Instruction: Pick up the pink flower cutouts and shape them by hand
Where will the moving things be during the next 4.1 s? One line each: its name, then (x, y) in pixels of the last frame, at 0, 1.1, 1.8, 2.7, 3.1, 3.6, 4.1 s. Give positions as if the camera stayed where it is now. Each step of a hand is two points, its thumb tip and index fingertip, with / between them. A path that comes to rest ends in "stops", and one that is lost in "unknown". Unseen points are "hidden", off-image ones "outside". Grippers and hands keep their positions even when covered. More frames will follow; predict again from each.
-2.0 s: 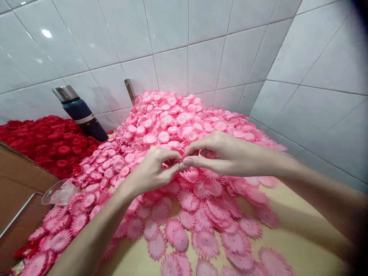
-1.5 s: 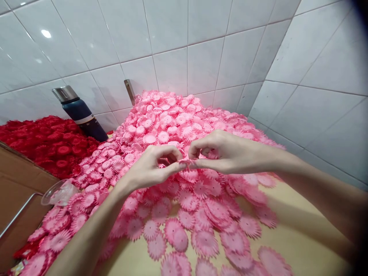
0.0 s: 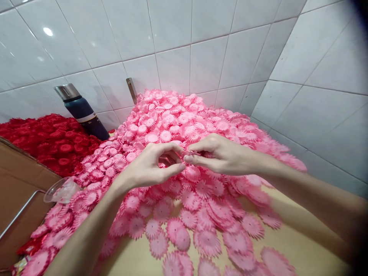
small stack of pink flower cutouts: (186, 154) (193, 158) (187, 153) (192, 153) (187, 152) (188, 149) (189, 158)
left hand: (187, 167)/(189, 162) (164, 132)/(163, 136) (191, 165)/(190, 160) (192, 155)/(187, 150) (186, 154)/(184, 147) (190, 161)/(185, 144) (193, 170)/(189, 169)
right hand: (186, 163)/(209, 165) (190, 170)/(220, 162) (185, 162)/(213, 162) (196, 177)/(186, 152) (187, 163)/(186, 151) (189, 155)/(182, 144) (190, 163)/(193, 171)

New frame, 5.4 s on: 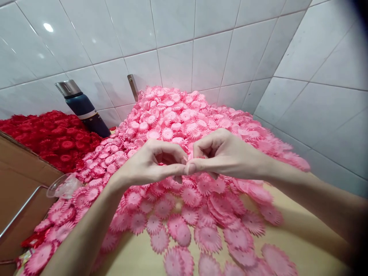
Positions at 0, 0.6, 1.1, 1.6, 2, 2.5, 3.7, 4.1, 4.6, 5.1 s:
small stack of pink flower cutouts: (189, 159) (191, 158) (189, 160) (188, 158) (184, 159) (187, 151) hidden hidden hidden hidden
stack of pink flower cutouts: (183, 235) (183, 235) (183, 235) (183, 235) (183, 235) (183, 235) (178, 231) (177, 232) (181, 157) (184, 157)
left hand: (193, 175)/(190, 175) (185, 182)/(184, 173) (192, 178)/(189, 171) (190, 179)/(187, 171) (191, 178)/(186, 174) (193, 173)/(189, 167) (175, 141)/(173, 139) (179, 143)/(175, 142) (183, 159)/(188, 152) (186, 164)/(185, 157)
right hand: (183, 173)/(214, 172) (194, 160)/(193, 160) (188, 164)/(193, 163) (189, 165)/(195, 173) (186, 164)/(209, 172) (181, 159)/(214, 167) (183, 227)/(190, 225) (186, 236)/(179, 233) (188, 158)/(181, 161) (189, 155)/(190, 156)

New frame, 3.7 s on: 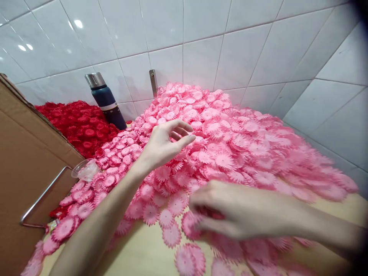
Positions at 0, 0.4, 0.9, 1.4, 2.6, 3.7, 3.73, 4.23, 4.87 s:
stack of pink flower cutouts: (194, 228) (191, 229) (206, 154) (211, 154) (211, 154) (208, 152) (207, 152) (224, 166) (214, 155)
left hand: (199, 138)/(195, 135) (202, 140)/(197, 139) (207, 156)/(212, 150) (210, 161)/(208, 154) (216, 172)/(209, 160) (213, 176)/(207, 155) (213, 174)/(207, 156) (207, 144)/(200, 148) (214, 170)/(209, 154)
right hand: (199, 225)/(207, 225) (199, 235)/(192, 231) (213, 156)/(205, 158) (214, 153)/(216, 154) (207, 156)/(227, 172) (208, 156)/(226, 169) (207, 157)/(226, 170) (218, 181)/(231, 187) (211, 158)/(221, 170)

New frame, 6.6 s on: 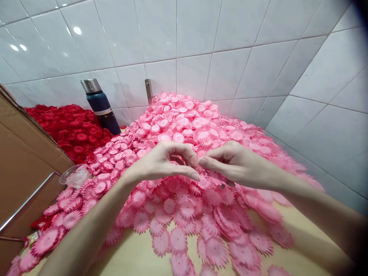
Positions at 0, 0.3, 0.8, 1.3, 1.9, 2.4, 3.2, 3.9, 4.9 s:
stack of pink flower cutouts: (201, 166) (207, 166) (202, 186) (195, 180) (185, 188) (183, 190) (188, 188) (187, 185) (180, 188)
left hand: (204, 178)/(197, 171) (201, 169)/(196, 166) (182, 159)/(181, 150) (200, 200)/(182, 187) (179, 189)/(172, 195) (175, 168)/(171, 168) (180, 178)/(165, 178) (191, 192)/(175, 181) (180, 165)/(179, 165)
right hand: (198, 169)/(222, 180) (200, 176)/(219, 181) (200, 194)/(195, 199) (188, 184)/(192, 194) (178, 187)/(184, 196) (179, 192)/(175, 193) (180, 184)/(189, 197) (180, 184)/(188, 197) (178, 191)/(179, 200)

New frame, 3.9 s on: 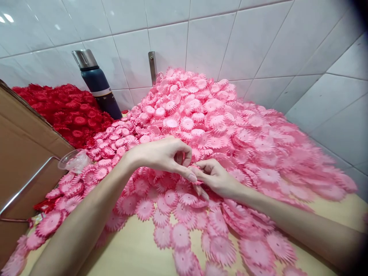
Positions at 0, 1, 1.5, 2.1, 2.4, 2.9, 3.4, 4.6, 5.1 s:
stack of pink flower cutouts: (194, 175) (186, 178) (189, 179) (193, 179) (190, 175) (188, 178) (190, 176) (190, 178) (193, 177)
left hand: (200, 184)/(181, 171) (187, 153)/(186, 153) (192, 169)/(187, 167) (200, 181)/(188, 174) (187, 168)/(191, 168) (185, 150)/(186, 150) (197, 179)/(181, 172) (198, 170)/(186, 169) (193, 181)/(183, 174)
right hand: (187, 173)/(194, 187) (184, 181)/(184, 190) (184, 180)/(191, 192) (185, 175)/(198, 186) (185, 171)/(195, 186) (183, 181)/(183, 188) (184, 176)/(190, 185) (184, 178)/(192, 186) (186, 172)/(194, 184)

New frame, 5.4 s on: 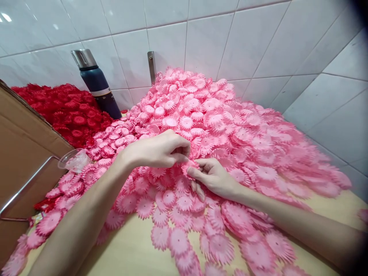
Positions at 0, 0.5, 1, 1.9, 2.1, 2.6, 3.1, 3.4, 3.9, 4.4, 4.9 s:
stack of pink flower cutouts: (190, 170) (186, 178) (192, 175) (189, 178) (185, 175) (192, 175) (190, 174) (189, 180) (190, 175) (195, 178) (190, 179)
pink flower cutout: hidden (197, 169) (199, 170) (201, 174) (198, 173) (202, 172) (202, 167) (202, 163) (203, 160) (203, 160) (206, 171)
left hand: (184, 158)/(183, 163) (191, 151)/(185, 151) (195, 181)/(183, 172) (184, 134)/(184, 136) (187, 141)/(188, 140) (196, 180)/(185, 173) (184, 168)/(184, 172) (183, 146)/(183, 152) (198, 170)/(184, 169) (193, 174)/(186, 173) (180, 141)/(178, 147)
right hand: (185, 172)/(192, 184) (182, 181)/(185, 185) (186, 179)/(193, 186) (182, 180)/(187, 184) (183, 178)/(181, 176) (183, 179)/(191, 184) (186, 169)/(195, 182) (183, 185)/(191, 190) (184, 174)/(190, 185) (187, 165)/(198, 190) (181, 180)/(190, 187)

